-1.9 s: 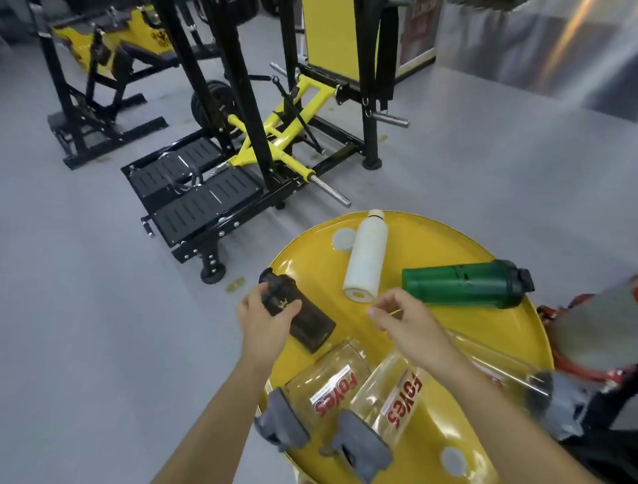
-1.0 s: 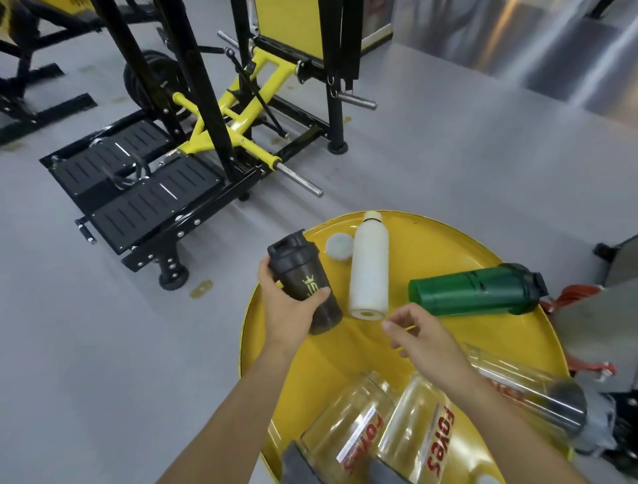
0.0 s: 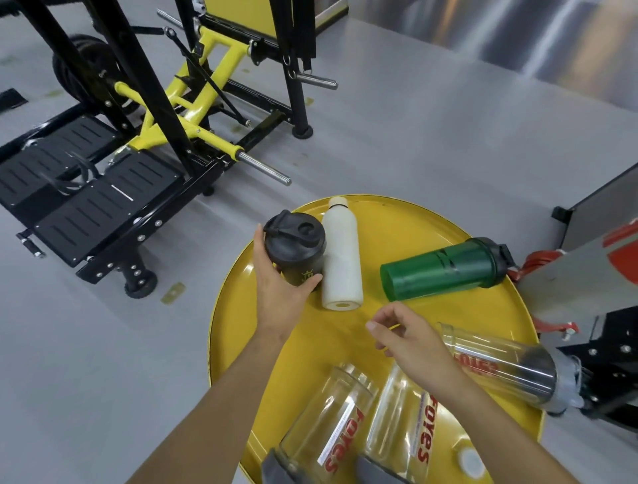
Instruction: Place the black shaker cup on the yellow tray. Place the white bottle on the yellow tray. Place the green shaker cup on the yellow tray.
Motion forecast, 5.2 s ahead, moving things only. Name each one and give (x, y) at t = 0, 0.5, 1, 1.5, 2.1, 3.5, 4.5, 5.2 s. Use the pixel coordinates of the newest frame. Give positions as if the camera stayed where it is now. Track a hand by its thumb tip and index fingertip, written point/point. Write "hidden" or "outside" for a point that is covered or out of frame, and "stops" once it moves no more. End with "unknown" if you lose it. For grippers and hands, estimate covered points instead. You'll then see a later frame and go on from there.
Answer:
black shaker cup: (296, 250) (319, 248) stops
white bottle: (342, 254) (342, 254) (342, 254) (342, 254) (362, 254) (377, 240) stops
left hand: (325, 278)/(267, 225) (345, 276)/(291, 223) (338, 290)/(299, 246) (299, 323)/(286, 296) (309, 322)/(301, 296) (345, 326)/(339, 299) (389, 326)/(386, 294) (400, 310)/(399, 282)
right hand: (367, 322)/(371, 325) (373, 323)/(377, 325) (384, 309)/(387, 312) (359, 225)/(371, 221) (340, 226)/(366, 215) (363, 255)/(393, 202) (495, 282)/(521, 281) (468, 258)/(508, 261)

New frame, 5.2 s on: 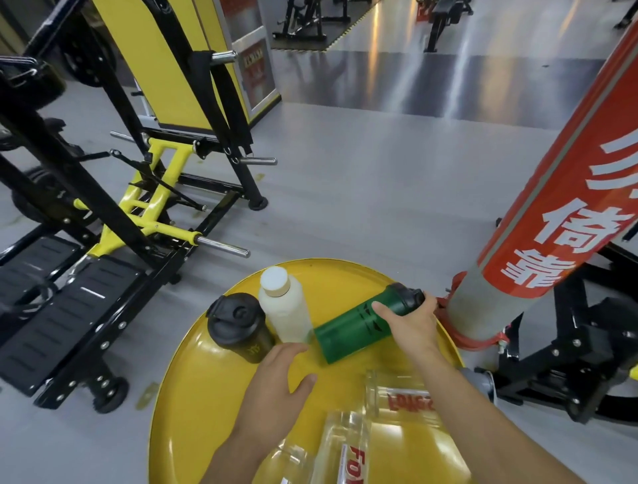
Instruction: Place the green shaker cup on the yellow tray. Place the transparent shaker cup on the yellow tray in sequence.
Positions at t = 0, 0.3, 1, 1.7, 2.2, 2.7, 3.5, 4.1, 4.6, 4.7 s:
green shaker cup: (368, 323) (370, 323) (349, 299) (339, 295) stops
transparent shaker cup with grey lid: (285, 466) (285, 466) (285, 466) (285, 466) (285, 466) (285, 466) outside outside outside outside
left hand: (314, 370)/(310, 342) (317, 364)/(314, 336) (301, 365)/(295, 335) (298, 367)/(292, 339) (298, 366)/(293, 339) (295, 373)/(290, 346) (286, 462)/(300, 437) (233, 427)/(244, 402) (217, 427)/(239, 407) (207, 431)/(240, 408)
right hand: (374, 302)/(414, 295) (374, 306)/(418, 289) (335, 327)/(358, 271) (328, 324)/(344, 269) (326, 323)/(340, 267) (321, 330)/(343, 266) (306, 424)/(305, 395) (291, 437)/(292, 425) (278, 432)/(281, 422) (277, 433)/(279, 422)

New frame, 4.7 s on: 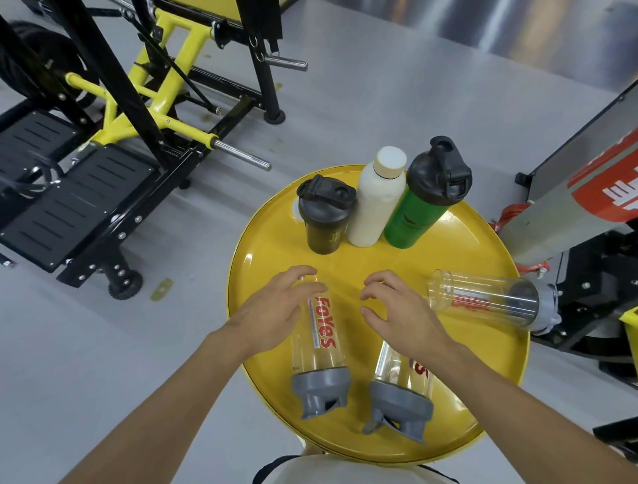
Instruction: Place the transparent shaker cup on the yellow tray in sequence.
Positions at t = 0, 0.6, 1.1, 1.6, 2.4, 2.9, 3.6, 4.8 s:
transparent shaker cup with grey lid: (319, 348) (339, 343) (344, 308) (340, 276) (334, 252) stops
transparent shaker cup with grey lid: (404, 373) (404, 373) (404, 373) (404, 373) (404, 373) (404, 373) (419, 378) (421, 373)
left hand: (295, 299)/(326, 284) (319, 332)/(340, 284) (331, 322)/(321, 263) (350, 302)/(328, 260) (350, 285)/(322, 258) (347, 291)/(322, 262) (343, 327)/(319, 299) (358, 321)/(349, 306)
right hand: (363, 307)/(363, 300) (368, 306)/(367, 299) (377, 298)/(376, 289) (376, 297)/(375, 287) (374, 293)/(374, 285) (377, 295)/(375, 287) (407, 354)/(382, 333) (451, 371)/(400, 336)

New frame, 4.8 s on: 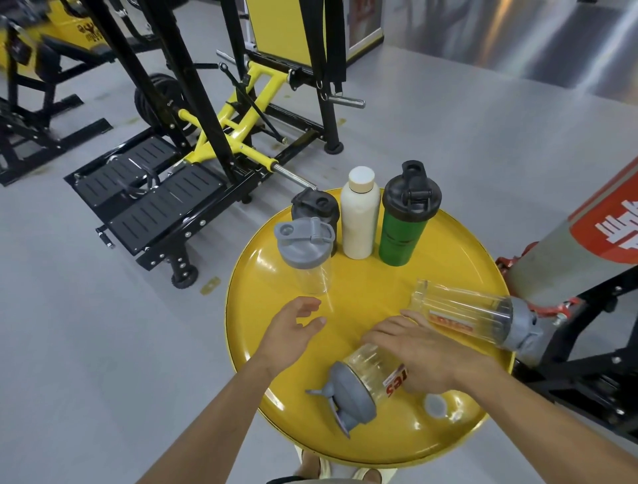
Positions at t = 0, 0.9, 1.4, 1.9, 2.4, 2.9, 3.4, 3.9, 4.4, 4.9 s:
transparent shaker cup with grey lid: (372, 377) (359, 283) (362, 257) stops
transparent shaker cup with grey lid: (476, 315) (476, 315) (476, 315) (476, 315) (476, 315) (476, 315) (476, 315) (473, 314) (467, 300) (447, 263)
left hand: (324, 317)/(320, 304) (321, 319)/(320, 306) (323, 312)/(321, 301) (323, 316)/(323, 304) (324, 319)/(323, 307) (332, 320)/(331, 309) (353, 322)/(355, 312) (370, 322)/(371, 312) (364, 320)/(366, 309) (352, 318)/(354, 307)
right hand: (403, 383)/(359, 338) (350, 324)/(366, 274) (347, 297)/(373, 254) (351, 292)/(371, 253) (346, 289)/(368, 252) (345, 293)/(368, 257) (406, 315)/(409, 317) (478, 295)/(458, 316) (465, 287)/(458, 299) (418, 277)/(451, 267)

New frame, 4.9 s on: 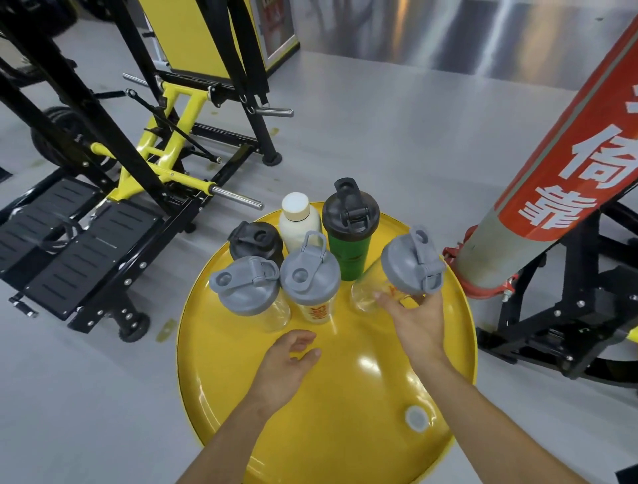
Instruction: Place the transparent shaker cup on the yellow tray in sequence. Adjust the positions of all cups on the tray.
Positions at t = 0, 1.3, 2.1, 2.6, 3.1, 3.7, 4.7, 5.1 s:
transparent shaker cup with grey lid: (399, 271) (370, 276) stops
left hand: (317, 349)/(317, 337) (305, 354)/(302, 341) (300, 357)/(297, 344) (211, 296)/(209, 286) (253, 231)/(238, 208) (259, 231)/(251, 219) (228, 310)/(231, 304) (232, 321)/(238, 315)
right hand: (374, 294)/(403, 275) (351, 305)/(379, 273) (383, 319)/(393, 297) (346, 351)/(345, 347) (330, 350)/(330, 348) (316, 353)/(319, 352) (346, 215)/(354, 197) (329, 227)/(350, 186)

